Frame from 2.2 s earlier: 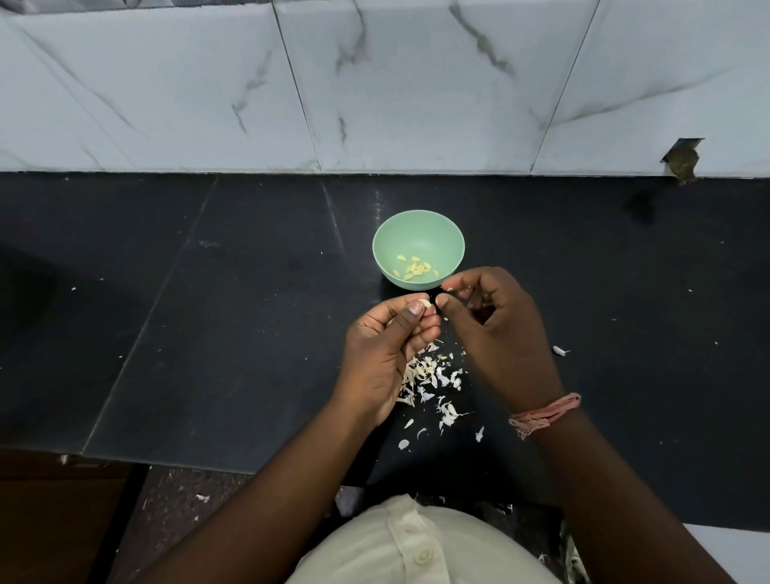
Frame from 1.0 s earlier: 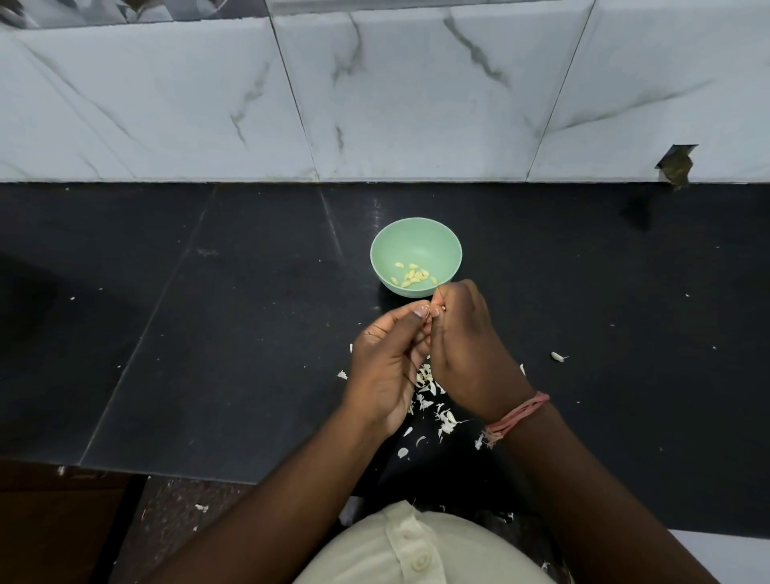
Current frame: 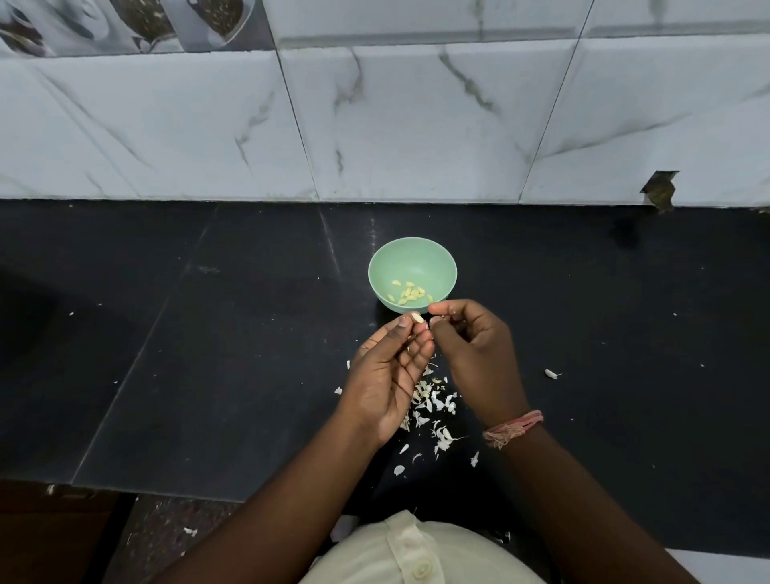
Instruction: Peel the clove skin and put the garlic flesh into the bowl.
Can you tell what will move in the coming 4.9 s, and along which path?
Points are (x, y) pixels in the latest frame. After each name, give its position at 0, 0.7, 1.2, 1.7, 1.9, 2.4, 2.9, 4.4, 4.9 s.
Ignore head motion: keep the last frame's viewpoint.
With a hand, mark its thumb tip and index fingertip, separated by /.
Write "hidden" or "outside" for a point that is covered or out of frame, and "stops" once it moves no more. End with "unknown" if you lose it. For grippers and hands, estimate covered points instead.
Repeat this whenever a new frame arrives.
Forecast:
small garlic clove: (417, 318) (423, 303) (427, 299) (424, 311) (422, 309) (430, 295) hidden hidden hidden
small garlic clove: (552, 374) (552, 374) (552, 374) (552, 374) (552, 374) (552, 374) (552, 374) (552, 374) (454, 386)
left hand: (412, 325)/(423, 320) (409, 311)/(421, 306) (408, 309)/(411, 296) (418, 308)/(425, 306) (411, 302)/(422, 310) (396, 331)/(406, 329) (390, 319)/(417, 331) (438, 380)/(448, 372) (438, 377)/(449, 369)
right hand: (436, 323)/(430, 312) (430, 310)/(427, 308) (429, 301)/(419, 310) (426, 316)/(422, 325) (423, 314)/(419, 322) (431, 297)/(429, 306) (446, 359)/(443, 341) (482, 370)/(475, 364) (464, 385)/(456, 391)

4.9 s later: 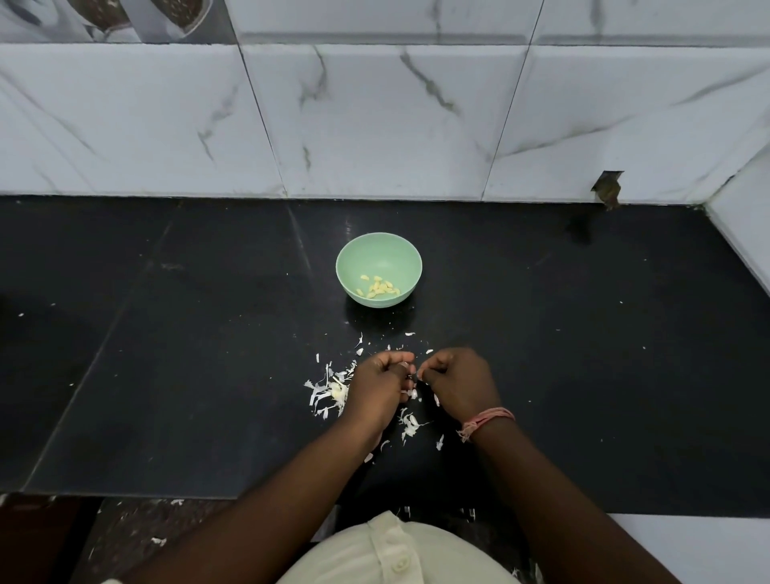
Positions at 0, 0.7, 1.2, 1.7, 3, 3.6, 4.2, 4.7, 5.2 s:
small garlic clove: (420, 374) (412, 367) (406, 362) (393, 361) (369, 364) (383, 358) (392, 350) (399, 346) (402, 341)
left hand: (404, 366)/(415, 358) (405, 365)/(415, 357) (396, 370)/(407, 361) (392, 364)/(394, 354) (365, 366)/(373, 357) (381, 363)/(385, 353) (388, 355)/(393, 346) (392, 350)/(396, 339) (396, 345)/(396, 335)
right hand: (429, 373)/(421, 379) (430, 379)/(422, 387) (413, 366)/(410, 367) (401, 365)/(399, 358) (388, 368)/(378, 369) (397, 363)/(389, 368) (423, 357)/(413, 356) (415, 350)/(407, 341) (407, 345)/(405, 347)

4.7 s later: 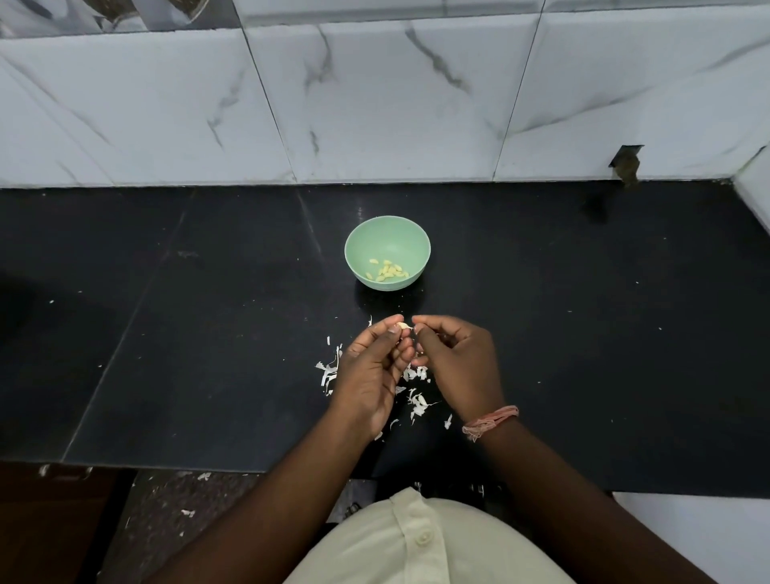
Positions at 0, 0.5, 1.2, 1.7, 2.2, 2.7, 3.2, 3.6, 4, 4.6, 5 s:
small garlic clove: (404, 326) (408, 322) (410, 317) (391, 317) (400, 315) (393, 313) (399, 316) (399, 314) (408, 273) hidden hidden
left hand: (399, 332)/(403, 320) (403, 326)/(403, 316) (406, 321)/(410, 316) (388, 321)/(401, 316) (393, 318)/(404, 314) (388, 315)/(397, 313) (392, 320)/(396, 318) (391, 316)/(402, 319) (374, 312)/(390, 312) (358, 311)/(377, 310) (339, 323)/(371, 328)
right hand: (421, 331)/(414, 323) (414, 326)/(411, 328) (415, 321)/(410, 325) (434, 340)/(417, 322) (406, 317)/(397, 303) (425, 319)/(412, 319) (405, 318)/(399, 312) (409, 315)/(403, 318) (414, 269)/(411, 277) (399, 292)/(386, 290) (397, 348)/(405, 329)

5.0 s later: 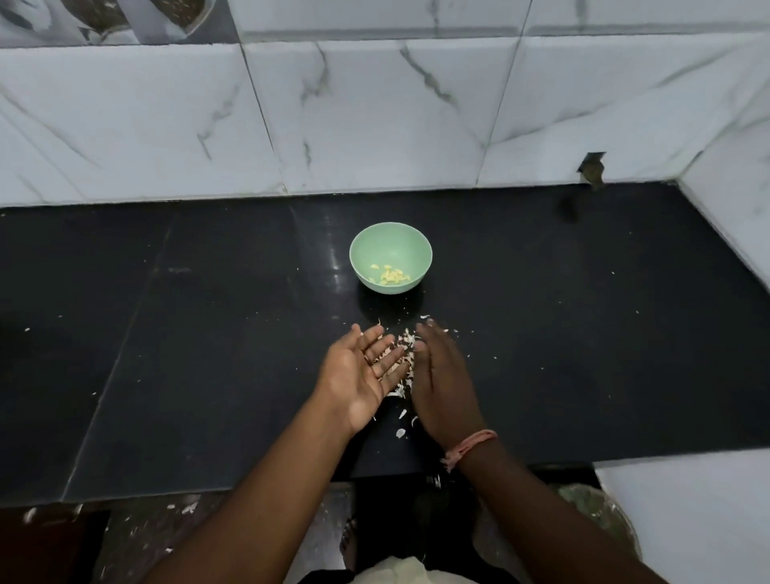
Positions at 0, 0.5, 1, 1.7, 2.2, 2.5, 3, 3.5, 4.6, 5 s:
pile of white garlic skins: (403, 361) (403, 361) (403, 361) (400, 362) (402, 375) (394, 384) (389, 355) (385, 371) (403, 348) (460, 348)
left hand: (359, 326)/(389, 330) (397, 342)/(423, 345) (369, 376)/(388, 369) (398, 358)/(391, 325) (402, 335)/(395, 305) (375, 360)/(380, 340) (367, 322)/(375, 310) (382, 335)/(377, 309) (366, 341)/(372, 321) (382, 334)/(364, 310)
right hand: (422, 345)/(422, 328) (406, 362)/(392, 346) (456, 390)/(458, 377) (405, 373)/(407, 334) (416, 349)/(417, 320) (393, 401)/(408, 352) (373, 357)/(417, 315) (380, 376)/(371, 332) (393, 342)/(406, 350) (453, 319)/(457, 345)

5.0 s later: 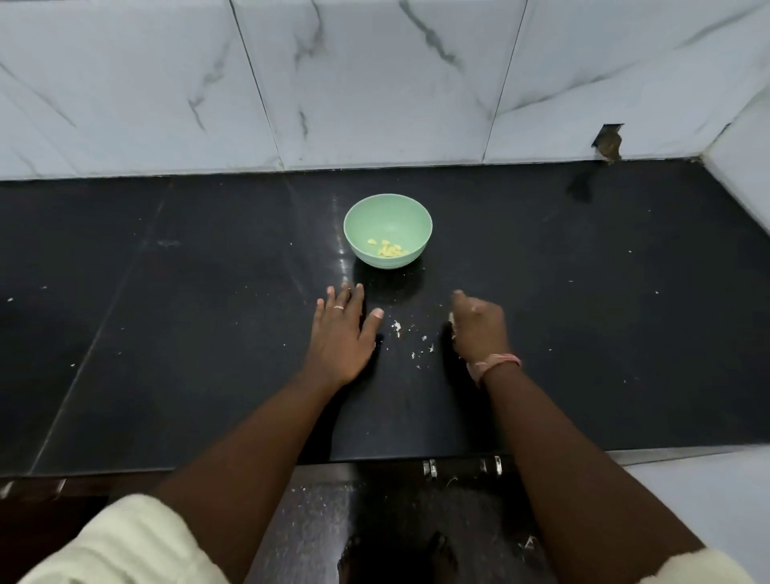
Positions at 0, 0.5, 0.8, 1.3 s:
pile of white garlic skins: (458, 323) (503, 366) (526, 432) (506, 469)
left hand: (375, 307)/(358, 284) (461, 382)/(458, 338) (416, 333)/(404, 297) (515, 452)/(533, 414)
right hand: (452, 292)/(456, 319) (505, 343)/(509, 363) (533, 398)/(533, 420) (528, 448)/(510, 420)

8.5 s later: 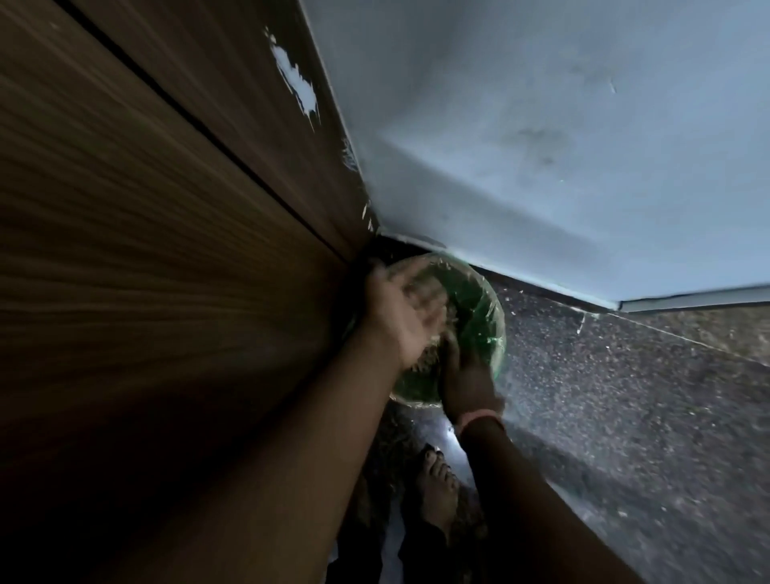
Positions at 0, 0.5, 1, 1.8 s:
left hand: (381, 250)/(417, 259) (406, 247)/(462, 276) (333, 344)/(344, 342) unknown
right hand: (449, 334)/(450, 327) (440, 333)/(440, 299) (448, 247)/(411, 259) unknown

